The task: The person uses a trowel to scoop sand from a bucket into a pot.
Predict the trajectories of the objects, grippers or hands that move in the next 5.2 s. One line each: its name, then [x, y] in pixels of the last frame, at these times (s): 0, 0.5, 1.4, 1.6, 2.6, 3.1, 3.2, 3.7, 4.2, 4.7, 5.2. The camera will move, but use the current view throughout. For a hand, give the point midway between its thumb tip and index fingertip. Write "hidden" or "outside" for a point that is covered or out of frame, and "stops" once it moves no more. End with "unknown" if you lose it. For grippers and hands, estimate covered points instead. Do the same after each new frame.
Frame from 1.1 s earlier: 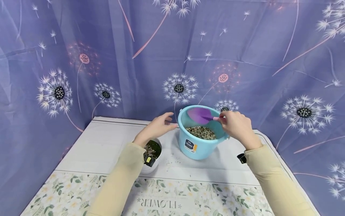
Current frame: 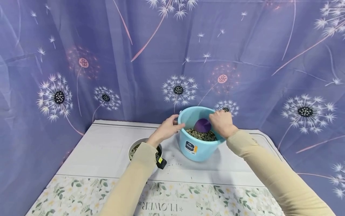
purple trowel with pink handle: [206, 125] [203, 129] [212, 129] [212, 127] [209, 120] [187, 124] [181, 126] [162, 139] [159, 143] [157, 140] [158, 136]
left hand: [183, 119] [183, 119] [184, 119] [183, 119] [157, 125] [135, 147] [134, 149] [137, 152] stops
right hand: [215, 123] [211, 128] [225, 127] [226, 127] [223, 120] [202, 124] [197, 127] [175, 139] [168, 143] [173, 137] [176, 134]

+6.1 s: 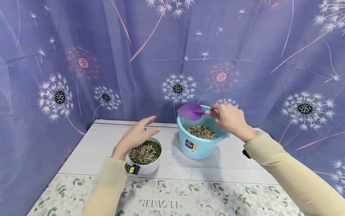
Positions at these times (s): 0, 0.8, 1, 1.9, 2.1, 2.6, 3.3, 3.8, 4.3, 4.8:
purple trowel with pink handle: [198, 112] [206, 123] [205, 124] [205, 129] [201, 131] [205, 130] [210, 121] [211, 119] [201, 118] [172, 131]
left hand: [160, 122] [182, 117] [182, 117] [182, 117] [183, 117] [183, 117] [183, 117] [171, 113] [143, 132] [134, 149]
right hand: [213, 114] [216, 123] [215, 122] [213, 126] [210, 129] [218, 128] [224, 122] [223, 119] [214, 119] [186, 131]

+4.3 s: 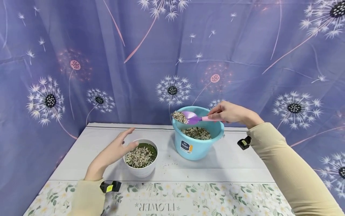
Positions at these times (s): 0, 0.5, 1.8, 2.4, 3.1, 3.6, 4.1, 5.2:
purple trowel with pink handle: [196, 119] [168, 132] [151, 143] [152, 137] [163, 126] [187, 113] [200, 111] [197, 125]
left hand: [138, 135] [130, 152] [134, 154] [135, 154] [135, 153] [150, 134] [171, 122] [178, 121]
right hand: [209, 119] [181, 132] [163, 141] [166, 134] [179, 126] [202, 116] [214, 114] [206, 123]

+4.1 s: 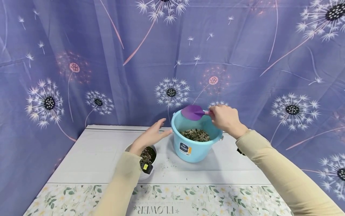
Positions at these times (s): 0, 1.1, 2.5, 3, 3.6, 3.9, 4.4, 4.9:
purple trowel with pink handle: [199, 113] [196, 127] [201, 132] [205, 126] [204, 123] [199, 122] [187, 125] [165, 134]
left hand: [170, 124] [176, 123] [177, 123] [177, 123] [173, 120] [162, 121] [136, 138] [131, 155]
right hand: [212, 116] [204, 124] [214, 130] [218, 126] [217, 123] [214, 122] [201, 123] [179, 132]

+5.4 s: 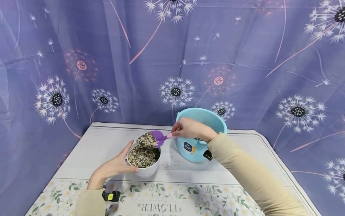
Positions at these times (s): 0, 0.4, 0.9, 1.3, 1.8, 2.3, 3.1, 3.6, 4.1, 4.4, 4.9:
purple trowel with pink handle: [161, 138] [157, 141] [155, 140] [156, 139] [160, 141] [177, 130] [203, 120] [204, 121] [203, 124] [202, 125] [199, 131]
left hand: [137, 154] [138, 154] [138, 154] [138, 154] [138, 154] [138, 153] [154, 131] [178, 123] [182, 122] stops
right hand: [172, 136] [166, 140] [171, 138] [172, 140] [175, 143] [191, 137] [215, 124] [215, 123] [213, 123] [213, 123] [208, 128]

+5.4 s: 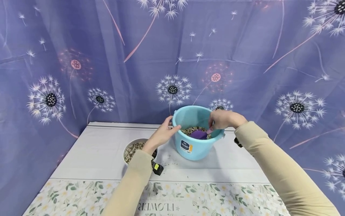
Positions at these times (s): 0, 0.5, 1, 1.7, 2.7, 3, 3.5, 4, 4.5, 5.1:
purple trowel with pink handle: [203, 134] [202, 129] [204, 123] [205, 119] [167, 132] [159, 140] [155, 140] [155, 133] [159, 131] [189, 114]
left hand: [179, 121] [178, 120] [178, 120] [163, 121] [129, 151] [133, 152] [134, 153] [134, 152] [134, 152] [137, 139]
right hand: [211, 133] [214, 127] [218, 123] [219, 120] [180, 131] [170, 138] [164, 138] [168, 131] [175, 130] [202, 116]

